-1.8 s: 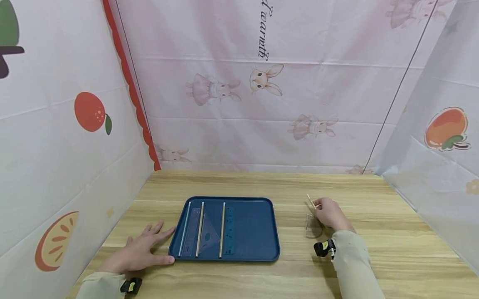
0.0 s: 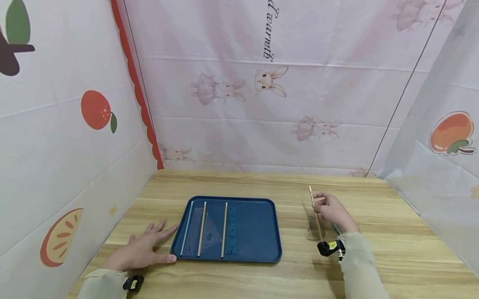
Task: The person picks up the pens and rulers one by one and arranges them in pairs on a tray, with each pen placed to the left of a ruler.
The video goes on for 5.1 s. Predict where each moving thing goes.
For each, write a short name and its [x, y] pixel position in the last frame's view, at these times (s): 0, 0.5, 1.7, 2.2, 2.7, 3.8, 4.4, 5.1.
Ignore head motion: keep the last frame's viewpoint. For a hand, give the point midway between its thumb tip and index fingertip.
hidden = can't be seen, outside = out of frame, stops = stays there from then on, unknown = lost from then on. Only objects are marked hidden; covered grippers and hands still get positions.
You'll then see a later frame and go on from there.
yellow wooden pencil: [317, 215] [316, 214] [303, 218] [298, 219] [292, 218] [269, 221] [254, 226] [241, 229]
right hand: [309, 201] [310, 197] [299, 197] [293, 198] [288, 197] [264, 200] [248, 206] [234, 209]

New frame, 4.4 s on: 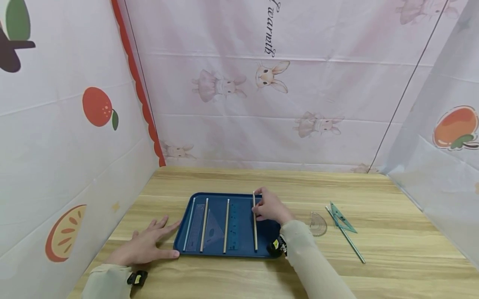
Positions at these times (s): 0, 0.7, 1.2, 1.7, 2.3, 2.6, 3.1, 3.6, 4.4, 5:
yellow wooden pencil: [255, 222] [242, 225] stops
right hand: [250, 202] [236, 206] [234, 207] [234, 208] [239, 206] [244, 204] [256, 203] [268, 201] [286, 203] [300, 202]

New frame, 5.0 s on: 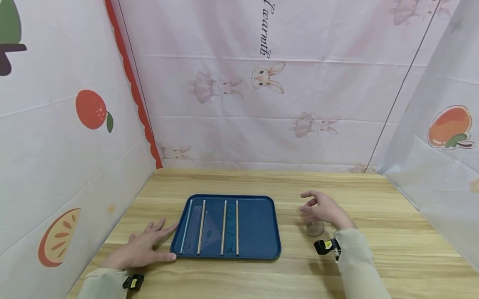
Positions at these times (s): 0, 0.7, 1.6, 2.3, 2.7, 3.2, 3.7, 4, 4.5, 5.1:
teal transparent triangle ruler: [338, 220] [338, 220] [338, 220] [337, 216] [337, 216] [338, 217] [337, 217] [336, 216] [335, 213] [334, 211]
right hand: [297, 202] [316, 204] [331, 213] [331, 215] [332, 212] [337, 212] [337, 212] [338, 210] [336, 207] [334, 203]

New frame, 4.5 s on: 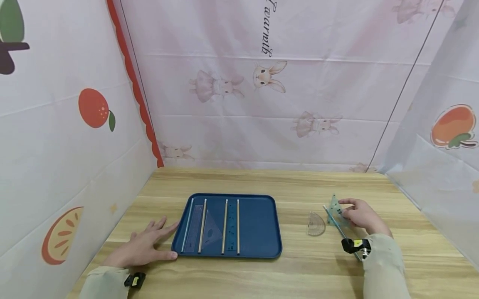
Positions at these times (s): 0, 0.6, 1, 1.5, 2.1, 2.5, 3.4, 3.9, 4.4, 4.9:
teal transparent triangle ruler: [337, 213] [335, 211] [331, 209] [326, 207] [319, 205] [312, 205] [300, 207] [291, 209] [282, 211] [268, 214]
right hand: [338, 206] [335, 203] [332, 201] [327, 200] [319, 197] [312, 198] [300, 199] [290, 202] [279, 204] [267, 207]

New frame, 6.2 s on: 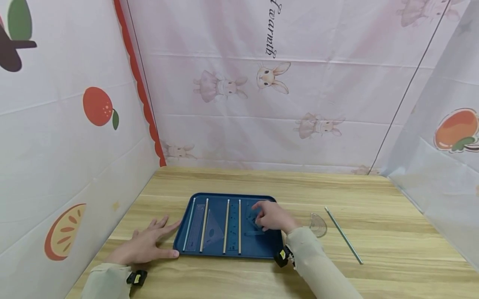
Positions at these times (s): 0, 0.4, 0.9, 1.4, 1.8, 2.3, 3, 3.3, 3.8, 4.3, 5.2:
right hand: [251, 216] [250, 217] [248, 218] [247, 219] [246, 219] [249, 218] [267, 207] [274, 204] [289, 201] [304, 201] [324, 204]

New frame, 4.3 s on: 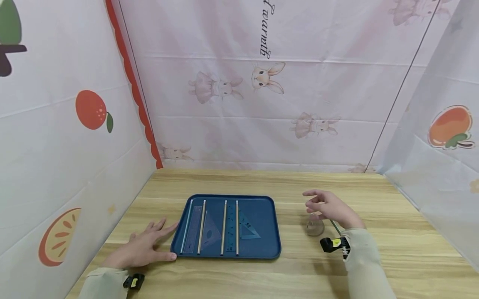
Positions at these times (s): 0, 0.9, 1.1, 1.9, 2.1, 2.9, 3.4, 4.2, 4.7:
teal pencil: [340, 233] [340, 233] [340, 233] [341, 233] [340, 231] [341, 229] [337, 220] [329, 218] [323, 216]
right hand: [301, 200] [320, 203] [323, 205] [325, 213] [326, 215] [327, 216] [326, 205] [321, 199] [318, 197]

